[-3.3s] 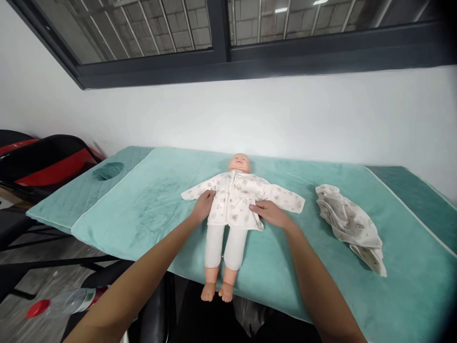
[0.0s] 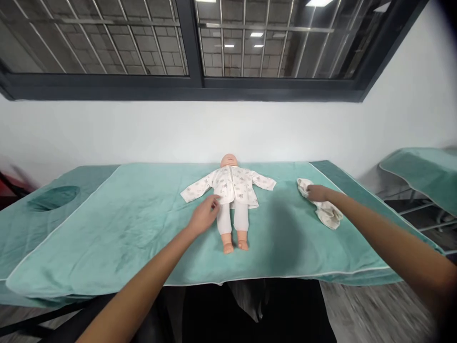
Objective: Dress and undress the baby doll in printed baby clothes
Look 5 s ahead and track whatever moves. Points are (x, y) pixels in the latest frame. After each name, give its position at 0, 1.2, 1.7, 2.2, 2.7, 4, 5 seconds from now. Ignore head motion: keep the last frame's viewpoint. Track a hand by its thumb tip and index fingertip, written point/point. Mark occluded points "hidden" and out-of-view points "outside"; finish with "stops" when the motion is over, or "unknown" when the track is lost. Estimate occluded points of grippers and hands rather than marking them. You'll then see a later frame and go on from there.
printed baby pants: hidden (233, 198) (246, 224) (242, 213) (235, 204) (241, 252) (244, 229)
left hand: (222, 204)/(223, 199) (220, 150)/(211, 156) (251, 185)/(238, 187) (250, 196)/(246, 194) (245, 178)/(244, 172) (248, 240)/(255, 229) (245, 216)/(245, 208)

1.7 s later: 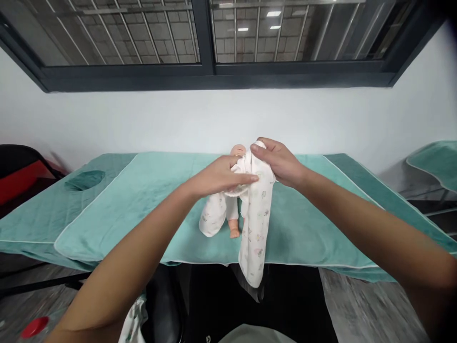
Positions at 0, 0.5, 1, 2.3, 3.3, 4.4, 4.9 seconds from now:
printed baby pants: (248, 205) (247, 194) (239, 185) (245, 234) (250, 212) (245, 191) (230, 179)
left hand: (256, 171)/(244, 173) (255, 181)/(251, 180) (251, 165)/(250, 159) (252, 226)/(259, 217) (251, 204)/(251, 196) (234, 177)/(233, 171) (233, 178)/(231, 174)
right hand: (255, 145)/(260, 157) (259, 149)/(253, 160) (253, 163)/(247, 173) (257, 221)/(256, 220) (261, 194)/(259, 193) (261, 185)/(259, 191) (228, 188)/(239, 189)

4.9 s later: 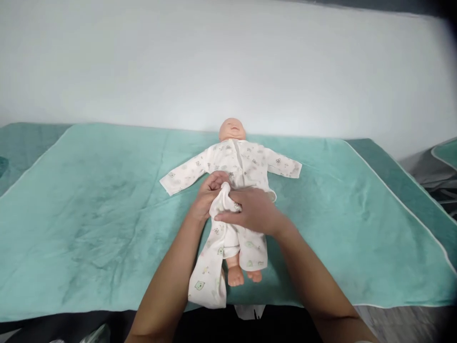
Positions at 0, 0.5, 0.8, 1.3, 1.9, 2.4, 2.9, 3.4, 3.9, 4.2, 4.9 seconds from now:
printed baby pants: (225, 238) (236, 233) (227, 235) (238, 226) (239, 221) (240, 220) (240, 248) (235, 263) (237, 256) (235, 247) (240, 250)
left hand: (229, 189)/(224, 179) (239, 212)/(241, 194) (226, 189)/(221, 192) (236, 213)/(236, 192) (235, 216)/(239, 198) (229, 197)/(230, 192) (239, 270)/(233, 248) (233, 295)/(228, 279) (225, 257)/(226, 248) (204, 203)/(206, 213) (212, 184)/(207, 190)
right hand: (219, 211)/(239, 211) (258, 175)/(238, 186) (232, 233)/(229, 223) (249, 184)/(237, 192) (243, 196)/(233, 193) (240, 213)/(229, 203) (238, 233)/(234, 234) (241, 254)/(234, 243) (239, 260)/(239, 240) (253, 211)/(253, 213) (284, 171)/(290, 184)

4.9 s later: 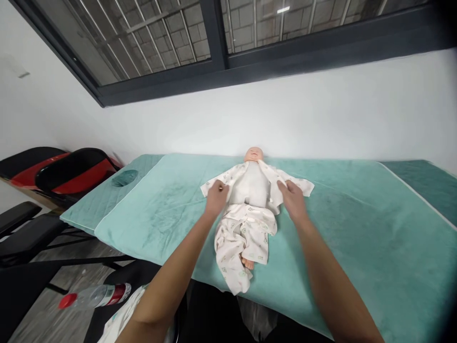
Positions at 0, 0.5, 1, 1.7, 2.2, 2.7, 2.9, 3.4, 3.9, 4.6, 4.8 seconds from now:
baby doll: (249, 199) (249, 199) (249, 199) (249, 199) (249, 199) (249, 199) (249, 199) (251, 191) (250, 190) (245, 188) (245, 188)
printed baby pants: (241, 240) (242, 239) (241, 245) (242, 229) (243, 215) stops
left hand: (227, 188)/(223, 191) (227, 205)/(229, 204) (237, 222)/(234, 220) (235, 191)/(237, 182) (239, 176)/(241, 176) (232, 176)/(232, 183) (232, 187)/(233, 188) (232, 190)/(236, 187) (235, 185)/(228, 185) (231, 177)/(233, 180) (235, 181)/(236, 180)
right hand: (279, 182)/(287, 194) (265, 198)/(267, 202) (254, 225)/(259, 222) (264, 196)/(262, 196) (262, 173)/(264, 175) (261, 176)/(265, 182) (269, 182)/(272, 185) (266, 186)/(267, 187) (268, 185)/(271, 182) (264, 182)/(265, 181) (261, 180)/(262, 181)

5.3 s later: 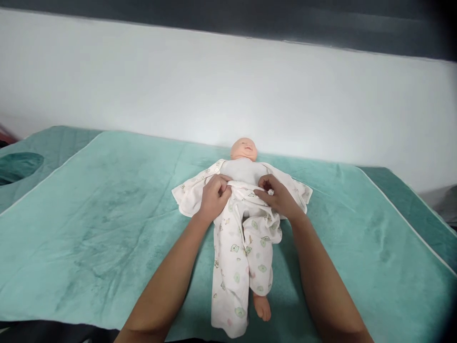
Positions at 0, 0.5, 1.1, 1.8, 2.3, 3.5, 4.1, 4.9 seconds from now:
baby doll: (245, 202) (245, 202) (245, 202) (245, 202) (245, 202) (246, 197) (247, 197) (246, 192)
printed baby pants: (241, 244) (241, 244) (242, 238) (242, 239) (240, 235) (242, 238) (239, 239) (242, 232)
left hand: (227, 188)/(224, 192) (241, 188)/(240, 187) (235, 168)/(234, 171) (223, 196)/(220, 201) (224, 178)/(221, 183) (227, 195)/(231, 186) (234, 184)/(231, 176) (232, 180)/(231, 176)
right hand: (257, 192)/(262, 191) (258, 188)/(258, 190) (256, 170)/(260, 173) (266, 196)/(265, 194) (264, 185)/(268, 190) (264, 197)/(258, 197) (263, 200)/(257, 196) (258, 181)/(257, 183)

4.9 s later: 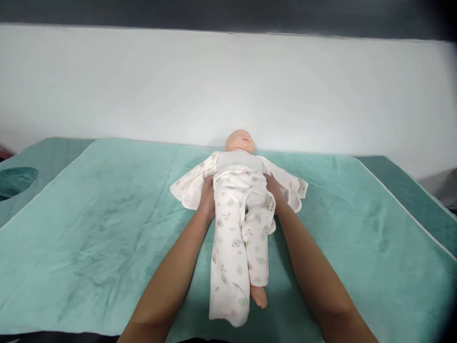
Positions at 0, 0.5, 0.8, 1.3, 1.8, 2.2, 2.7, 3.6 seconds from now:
left hand: (226, 180)/(225, 176) (222, 184)/(222, 180) (221, 173)/(225, 171) (216, 169)/(215, 170) (216, 190)/(221, 189) (226, 191)/(229, 183) (220, 196)/(227, 190) (228, 187)/(228, 180)
right hand: (253, 180)/(252, 182) (256, 184)/(253, 184) (260, 176)/(259, 175) (250, 162)/(255, 164) (262, 180)/(259, 179) (258, 185)/(253, 179) (258, 192)/(252, 189) (258, 184)/(255, 181)

